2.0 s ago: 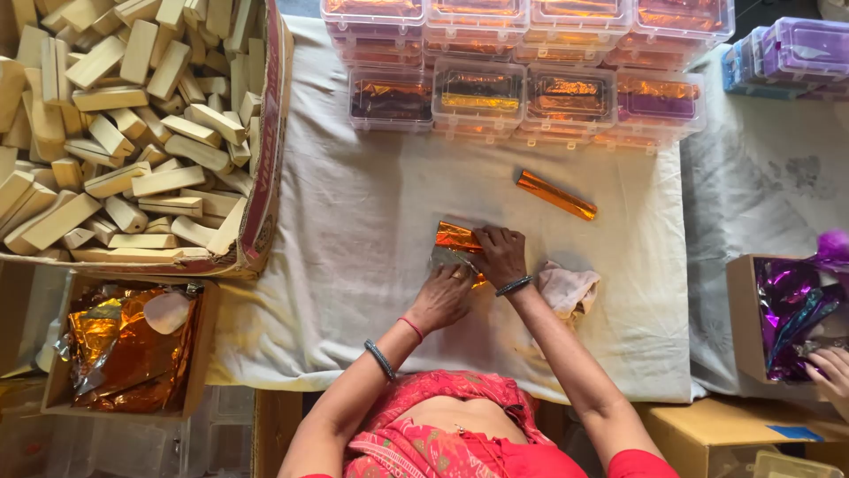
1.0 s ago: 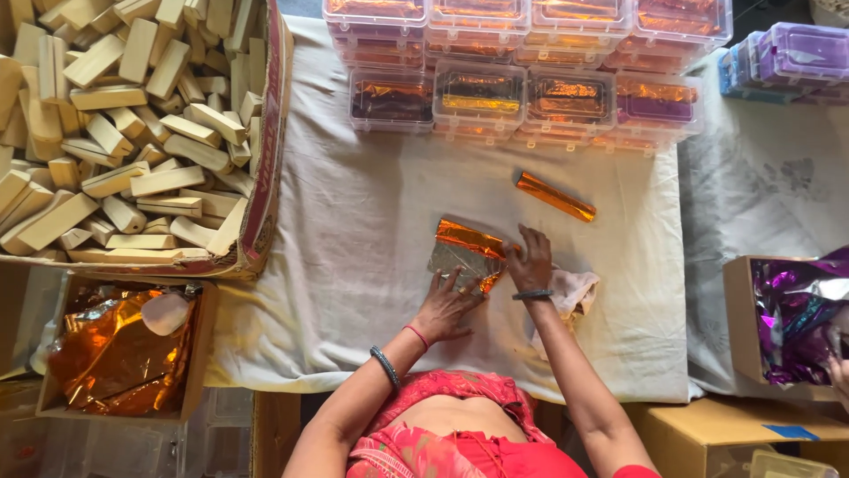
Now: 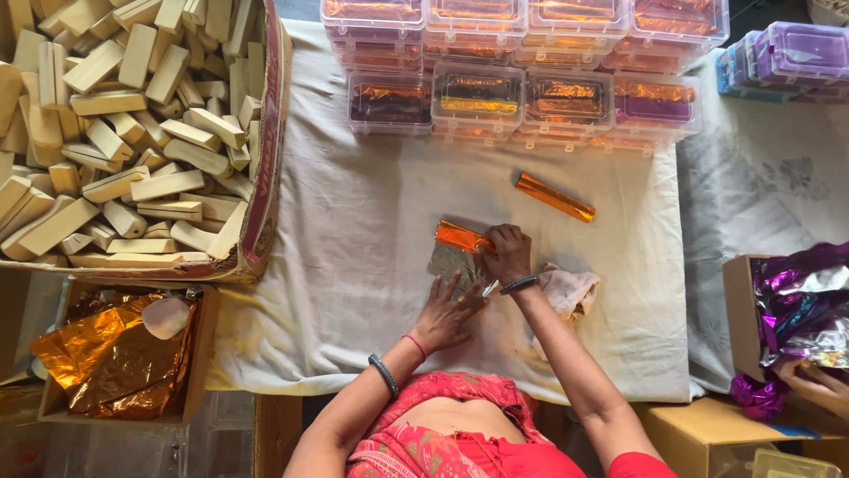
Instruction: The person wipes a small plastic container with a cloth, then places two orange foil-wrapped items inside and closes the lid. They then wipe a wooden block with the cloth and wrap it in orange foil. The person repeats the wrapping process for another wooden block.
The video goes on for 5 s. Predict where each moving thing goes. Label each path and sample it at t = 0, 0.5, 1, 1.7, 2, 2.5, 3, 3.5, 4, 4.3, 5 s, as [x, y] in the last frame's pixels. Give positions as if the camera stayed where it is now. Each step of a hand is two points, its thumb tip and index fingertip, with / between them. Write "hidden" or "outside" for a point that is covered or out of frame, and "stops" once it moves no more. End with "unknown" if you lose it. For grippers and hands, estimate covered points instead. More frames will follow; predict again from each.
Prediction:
orange foil-wrapped block: [474, 242] [471, 248] [472, 253] [469, 259] [467, 260] [467, 268] [467, 275] [468, 281] [471, 282] [470, 283] [479, 275]
left hand: [469, 338]/[486, 300] [471, 339]/[487, 300] [468, 339]/[486, 302] [470, 338]/[485, 299] [470, 338]/[485, 301] [470, 336]/[483, 301] [460, 304]/[453, 298] [447, 285]/[450, 265] [445, 289]/[450, 267] [444, 289]/[450, 268] [445, 294]/[428, 246]
right hand: [481, 251]/[485, 235] [471, 254]/[472, 241] [477, 261]/[474, 242] [474, 276]/[469, 258] [475, 271]/[468, 252] [470, 278]/[473, 266] [474, 282]/[471, 269] [478, 293]/[480, 280] [480, 314]/[493, 281] [475, 305]/[490, 272] [474, 285]/[470, 267]

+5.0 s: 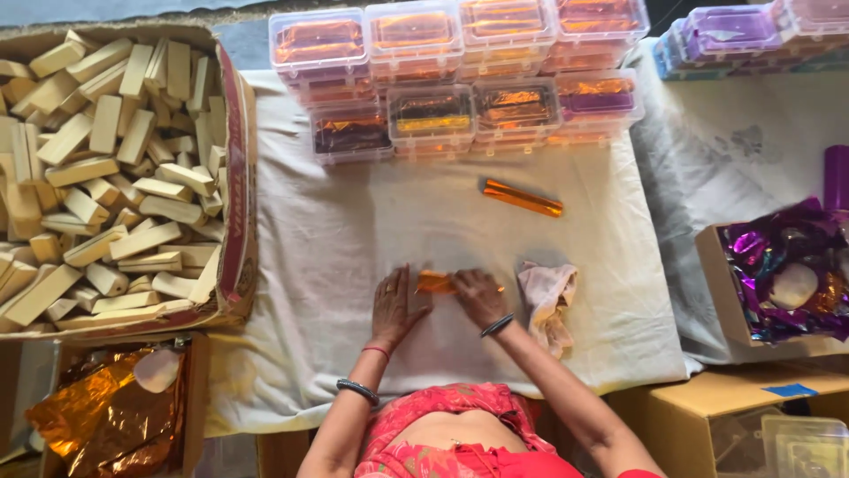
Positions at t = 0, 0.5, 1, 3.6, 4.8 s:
orange foil-wrapped block: [455, 284] [506, 212] [504, 198] stops
left hand: [428, 308]/[404, 264] [425, 309]/[416, 280] [425, 311]/[416, 280] unknown
right hand: [455, 295]/[448, 278] [506, 226]/[504, 205] [513, 240]/[520, 212] [516, 267]/[510, 249] [497, 276]/[508, 261]

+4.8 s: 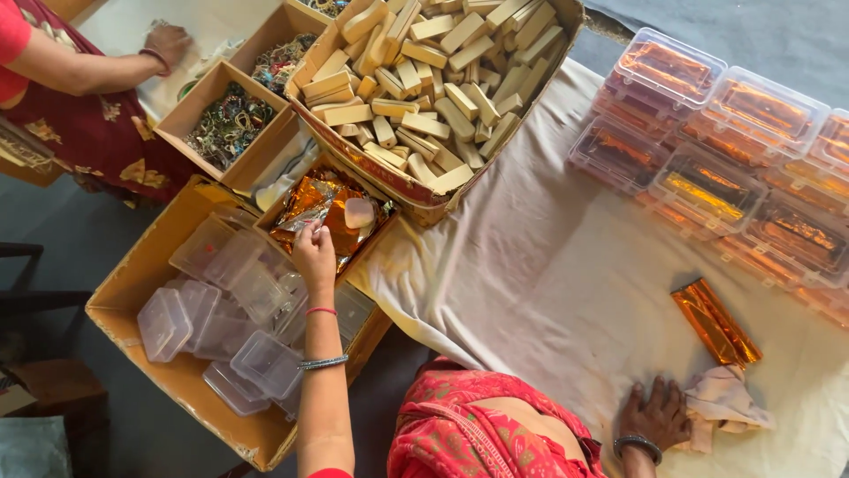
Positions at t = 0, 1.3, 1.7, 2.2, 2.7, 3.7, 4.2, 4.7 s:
pale pink cloth: [722, 402] [722, 402] [722, 402] [722, 402] [710, 379] [729, 316] [657, 304] [656, 303]
clear plastic hinged container: [268, 364] [265, 357] [268, 368] [277, 358] [373, 347] [633, 316] [635, 310] [640, 307]
left hand: [325, 228]/[319, 221] [298, 343]/[274, 358] [273, 378]/[285, 398] [271, 369]/[273, 386] unknown
right hand: [638, 385]/[658, 383] [647, 390]/[666, 386] [649, 387]/[667, 384] [652, 388]/[671, 382] [677, 392]/[725, 398] [683, 323]/[686, 318] [606, 325]/[615, 301] [605, 328]/[616, 298]

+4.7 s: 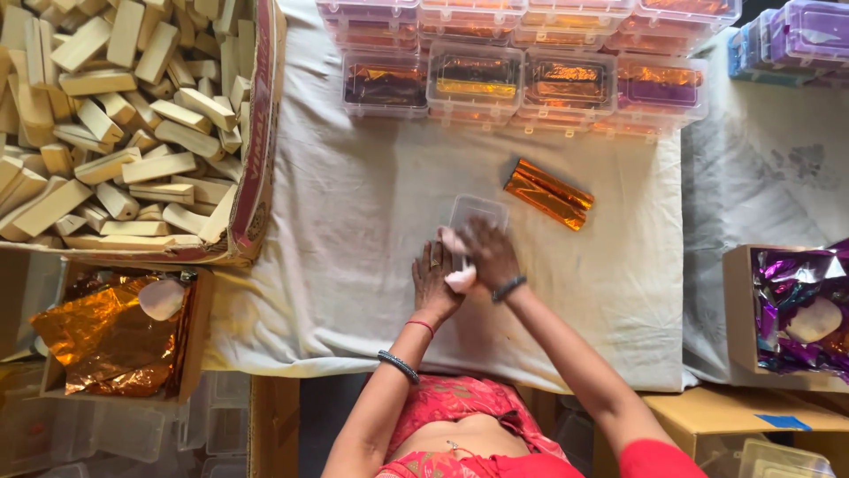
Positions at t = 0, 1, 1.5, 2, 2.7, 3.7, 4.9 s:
pale pink cloth: [458, 262] [464, 238] [527, 293] [551, 249] [513, 298] [523, 266] [567, 283]
clear plastic hinged container: [476, 230] [470, 236] [474, 237] [498, 244] [478, 235] [479, 239] [473, 234]
left hand: [465, 286]/[444, 240] [470, 292]/[443, 239] [495, 284]/[451, 232] [499, 279]/[472, 233] [473, 272]/[465, 238] [447, 255]/[480, 241] [467, 282]/[462, 223]
right hand: [468, 254]/[461, 223] [460, 246]/[458, 214] [533, 288]/[528, 276] [550, 263]/[548, 237] [502, 281]/[492, 270] [501, 259]/[497, 239] [564, 278]/[564, 261]

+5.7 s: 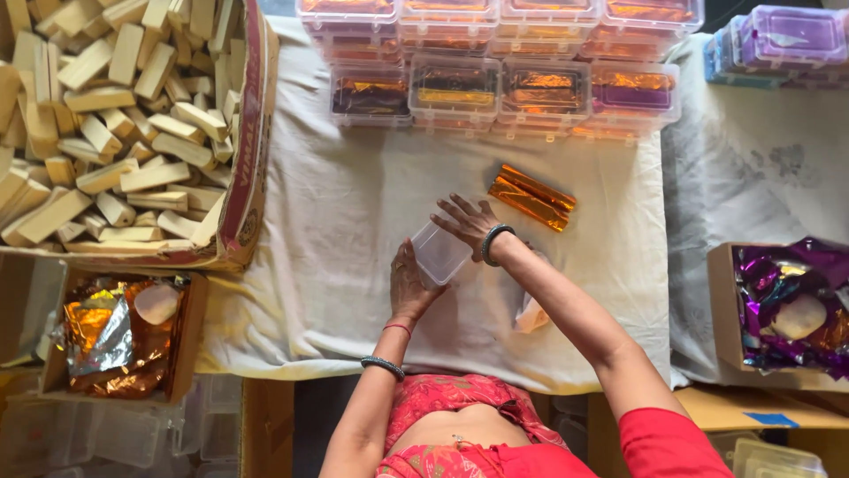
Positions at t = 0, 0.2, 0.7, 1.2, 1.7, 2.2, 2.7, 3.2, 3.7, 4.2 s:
pale pink cloth: [532, 308] [532, 308] [532, 308] [532, 308] [533, 294] [443, 228] [420, 261] [431, 257] [441, 248] [431, 275]
clear plastic hinged container: [444, 246] [443, 246] [451, 233] [449, 227] [451, 224] [443, 223] [448, 222] stops
left hand: [449, 285]/[404, 236] [446, 281]/[400, 236] [432, 276]/[400, 225] [426, 291]/[411, 227] [438, 297]/[414, 227] stops
right hand: [482, 257]/[431, 216] [480, 255]/[431, 213] [454, 199]/[463, 175] [473, 206]/[493, 175] [534, 300]/[528, 277] [441, 256]/[450, 223] [429, 264]/[430, 250] [449, 252]/[453, 235] [461, 252]/[472, 232] [456, 271]/[451, 262]

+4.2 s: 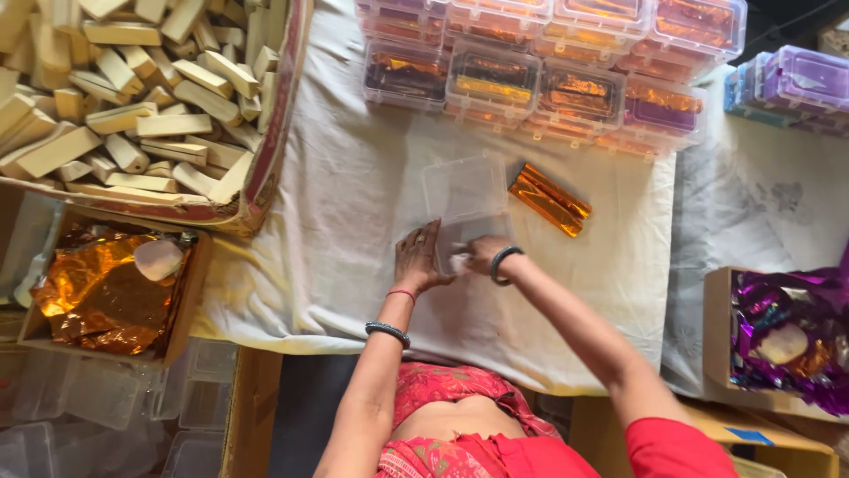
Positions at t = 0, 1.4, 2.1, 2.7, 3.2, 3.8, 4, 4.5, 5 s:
pale pink cloth: [460, 262] [425, 191] [487, 180] [526, 249] [500, 258] [478, 263] [480, 223] [538, 239] [560, 245]
clear plastic hinged container: [468, 216] [467, 217] [469, 217] [465, 225] [447, 260] [459, 246] [447, 263] [450, 234] [469, 235]
left hand: [453, 281]/[436, 216] [448, 278]/[436, 218] [447, 279]/[436, 211] [445, 229]/[434, 212] [442, 212]/[442, 204] [432, 200]/[432, 183] [443, 203]/[431, 175] [428, 205]/[432, 193] [437, 221]/[447, 215]
right hand: [468, 260]/[463, 251] [449, 207]/[438, 187] [490, 195]/[486, 175] [518, 248]/[523, 229] [482, 258]/[475, 232] [450, 266]/[443, 244] [457, 231]/[455, 210] [521, 249]/[509, 234] [534, 242]/[528, 224]

